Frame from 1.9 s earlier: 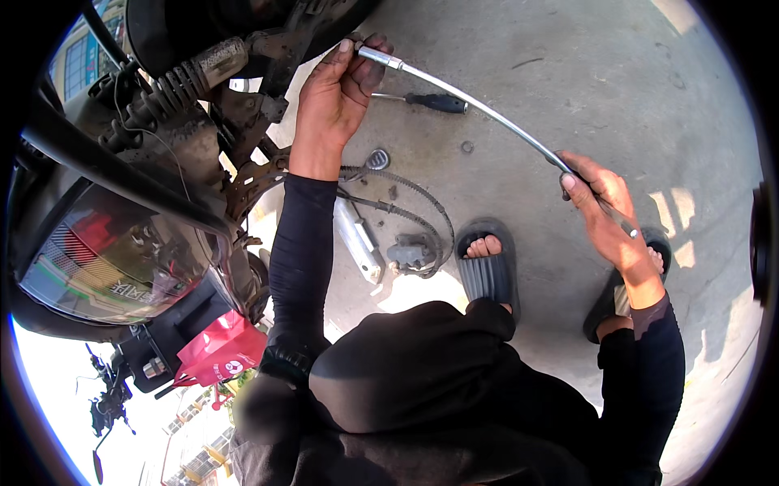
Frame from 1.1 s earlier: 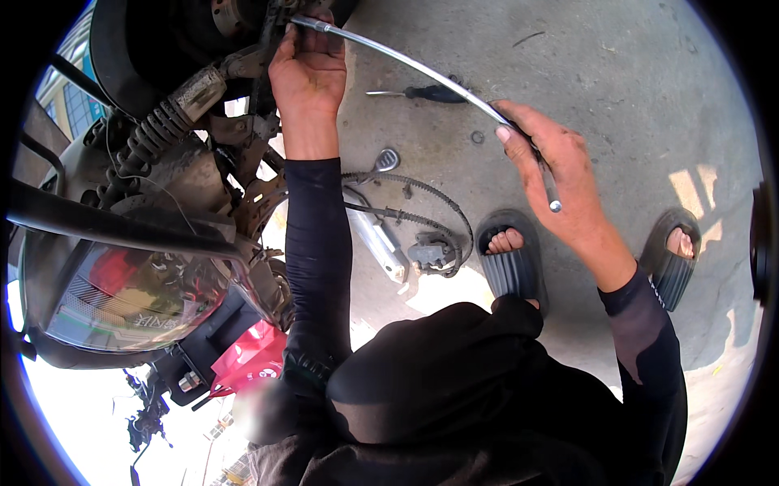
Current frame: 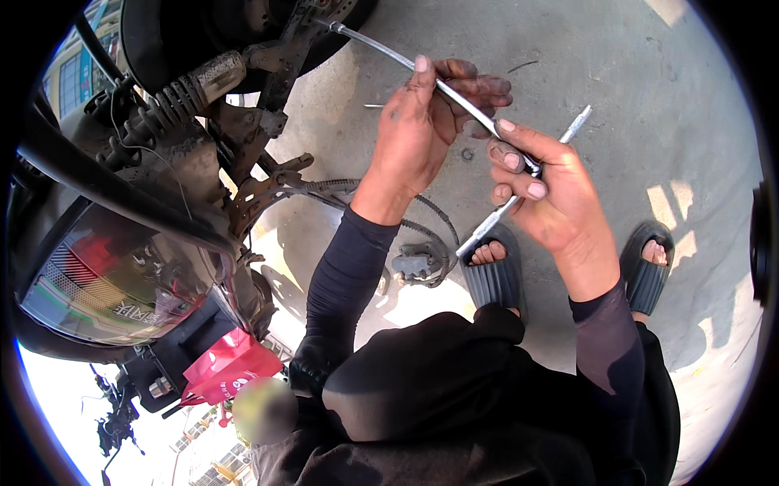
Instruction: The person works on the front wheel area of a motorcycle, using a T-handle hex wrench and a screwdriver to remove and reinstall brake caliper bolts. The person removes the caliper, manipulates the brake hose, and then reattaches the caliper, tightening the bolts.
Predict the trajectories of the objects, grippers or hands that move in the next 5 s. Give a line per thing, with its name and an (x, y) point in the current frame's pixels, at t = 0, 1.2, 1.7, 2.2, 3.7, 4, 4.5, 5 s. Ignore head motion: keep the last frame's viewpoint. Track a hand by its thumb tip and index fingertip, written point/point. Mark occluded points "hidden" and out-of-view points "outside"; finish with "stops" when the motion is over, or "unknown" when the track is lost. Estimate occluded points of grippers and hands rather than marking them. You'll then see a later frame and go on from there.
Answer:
chrome T-handle socket wrench: (460, 100) (465, 108) (455, 98) (450, 93) (459, 82) (448, 97) stops
left hand: (417, 54)/(470, 77) (391, 40)/(426, 68) (379, 31)/(416, 57) (365, 25)/(400, 45) (343, 10)/(374, 24) (339, 12)/(368, 26) (338, 12)/(364, 25) (333, 11)/(358, 22)
right hand: (499, 129)/(473, 139) (556, 162)/(564, 161) (547, 153)/(518, 182) (542, 166)/(557, 165) (528, 167)/(525, 179) (548, 149)/(530, 149) (540, 167)/(526, 176) (536, 175)/(535, 176)

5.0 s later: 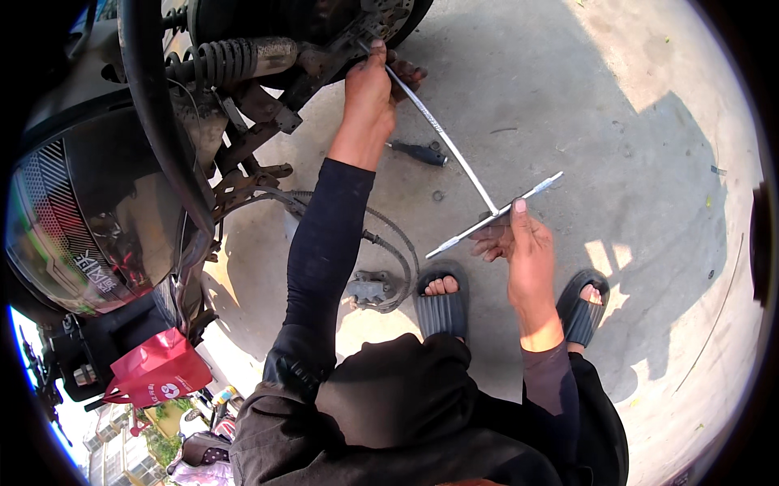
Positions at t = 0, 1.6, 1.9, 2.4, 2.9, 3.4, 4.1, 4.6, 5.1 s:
chrome T-handle socket wrench: (448, 142) (436, 133) (447, 132) (443, 120) (441, 114) (434, 113) (428, 111) (437, 116) (553, 123)
left hand: (376, 40)/(391, 58) (373, 47)/(384, 55) (379, 46)/(391, 54) (376, 60)/(397, 61) (288, 114)/(301, 104) (319, 84)/(306, 71) (290, 82)/(307, 79) (298, 82)/(317, 73) (336, 126)/(356, 125)
right hand: (508, 217)/(504, 219) (508, 207)/(507, 210) (512, 194)/(498, 210) (489, 166)/(486, 158) (483, 186)/(486, 164) (486, 191)/(482, 168) (470, 187)/(471, 166) (479, 180)/(475, 171) (580, 175)/(578, 154)

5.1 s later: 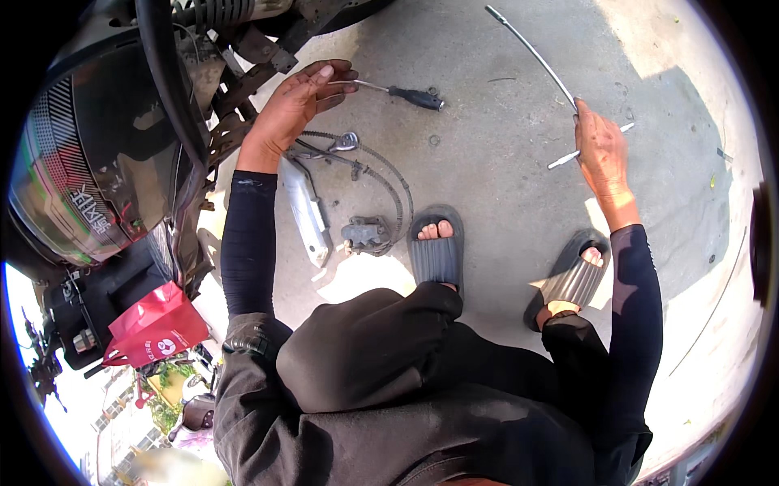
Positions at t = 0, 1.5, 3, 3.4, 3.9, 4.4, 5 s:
chrome T-handle socket wrench: (550, 73) (554, 112) stops
grey brake caliper with attached hoses: (364, 233) (532, 27) outside outside outside outside outside
left hand: (328, 68)/(349, 68) (562, 74)/(509, 25) outside outside outside (358, 3)/outside (339, 3)/outside
right hand: (578, 127)/(576, 105) (521, 41)/(541, 17) (446, 1)/outside outside outside outside outside

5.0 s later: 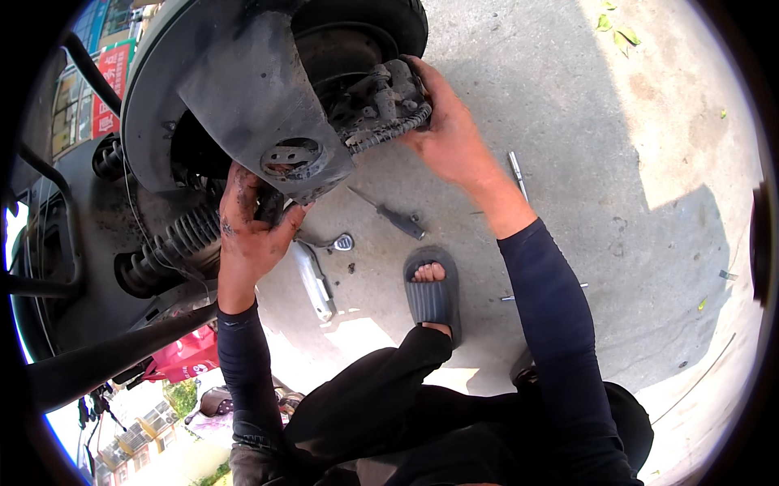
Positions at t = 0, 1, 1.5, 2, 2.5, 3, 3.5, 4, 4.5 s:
grey brake caliper with attached hoses: (392, 95) (402, 107) (402, 107) (386, 98) (396, 92) (412, 82) (402, 87) (407, 87) (435, 107)
left hand: (303, 203)/(270, 153) (285, 153)/(277, 112) (273, 162)/(254, 116) (264, 173)/(246, 129) (285, 195)/(267, 148) (292, 211)/(272, 166) (291, 225)/(261, 171) (288, 240)/(254, 183) (271, 259)/(246, 200)
right hand: (396, 125)/(409, 60) (381, 108)/(382, 53) (383, 109)/(402, 44) (370, 120)/(378, 58) (376, 125)/(412, 68) (393, 126)/(427, 45) (408, 125)/(418, 67) (393, 123)/(427, 58) (422, 161)/(472, 63)

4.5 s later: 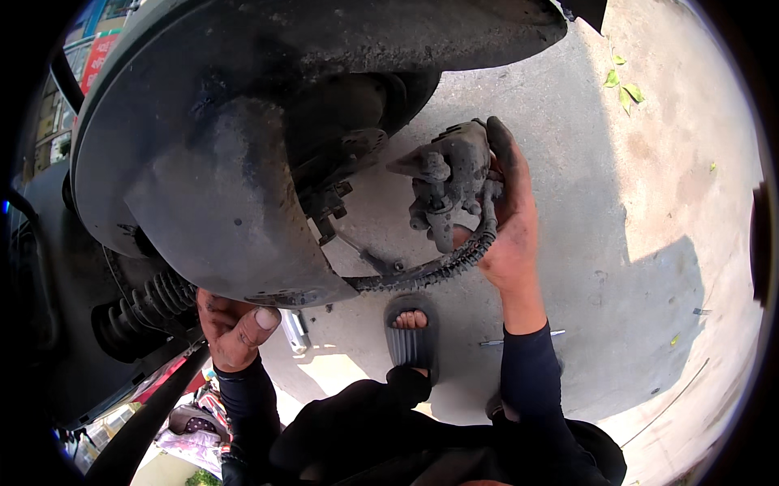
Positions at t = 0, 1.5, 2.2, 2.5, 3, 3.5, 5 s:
black-handled screwdriver: (374, 260) (374, 260) (374, 260) (374, 260) (374, 260) hidden (384, 455)
grey brake caliper with attached hoses: (452, 175) (390, 310) (458, 256) (467, 254) (385, 305) (366, 267) (373, 294)
left hand: (266, 324)/(235, 253) (350, 441)/(350, 440) (366, 408)/(343, 398) (421, 365)/(405, 333) (335, 292)/(370, 268) (303, 333)/(328, 250) (350, 318)/(365, 249)
right hand: (436, 240)/(493, 124) (384, 352)/(394, 288) (437, 278)/(472, 225) (447, 276)/(483, 229) (408, 323)/(403, 287) (401, 274)/(401, 262) (465, 446)/(484, 416)

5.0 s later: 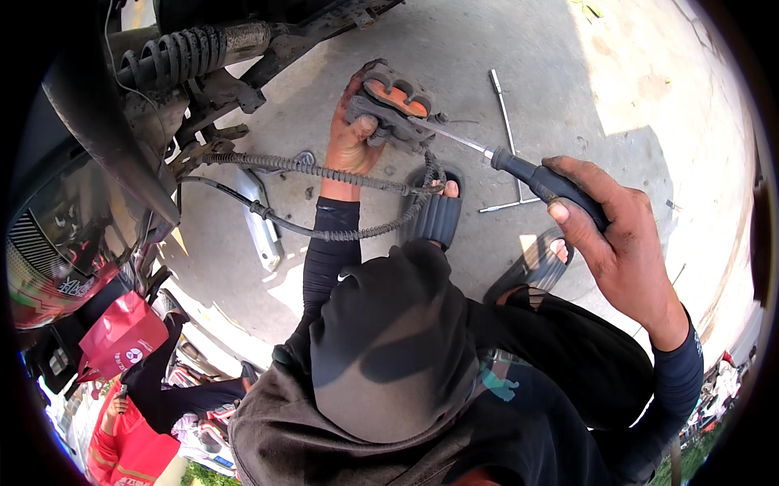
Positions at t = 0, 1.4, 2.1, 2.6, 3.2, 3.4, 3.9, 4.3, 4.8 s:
black-handled screwdriver: (511, 164) (454, 133) (445, 133) (447, 131) (428, 130) (427, 131) (431, 132) (435, 139) (430, 140)
grey brake caliper with attached hoses: (391, 107) (380, 87) (377, 89) (383, 92) (374, 93) (376, 92) (377, 98) (378, 99) (379, 106)
left hand: (372, 121)/(377, 73) (350, 70)/(365, 65) (344, 71)/(364, 67) (369, 72)/(372, 70) (358, 74)/(355, 70) (357, 74)/(363, 71) (366, 78)/(369, 77) (374, 78)/(365, 72) (383, 87)/(366, 77)
right hand: (557, 206)/(558, 173) (475, 174)/(477, 136) (462, 179)/(464, 136) (466, 178)/(466, 136) (444, 165)/(449, 133) (442, 169)/(448, 135) (459, 174)/(448, 137) (461, 186)/(452, 144) (444, 169)/(447, 141)

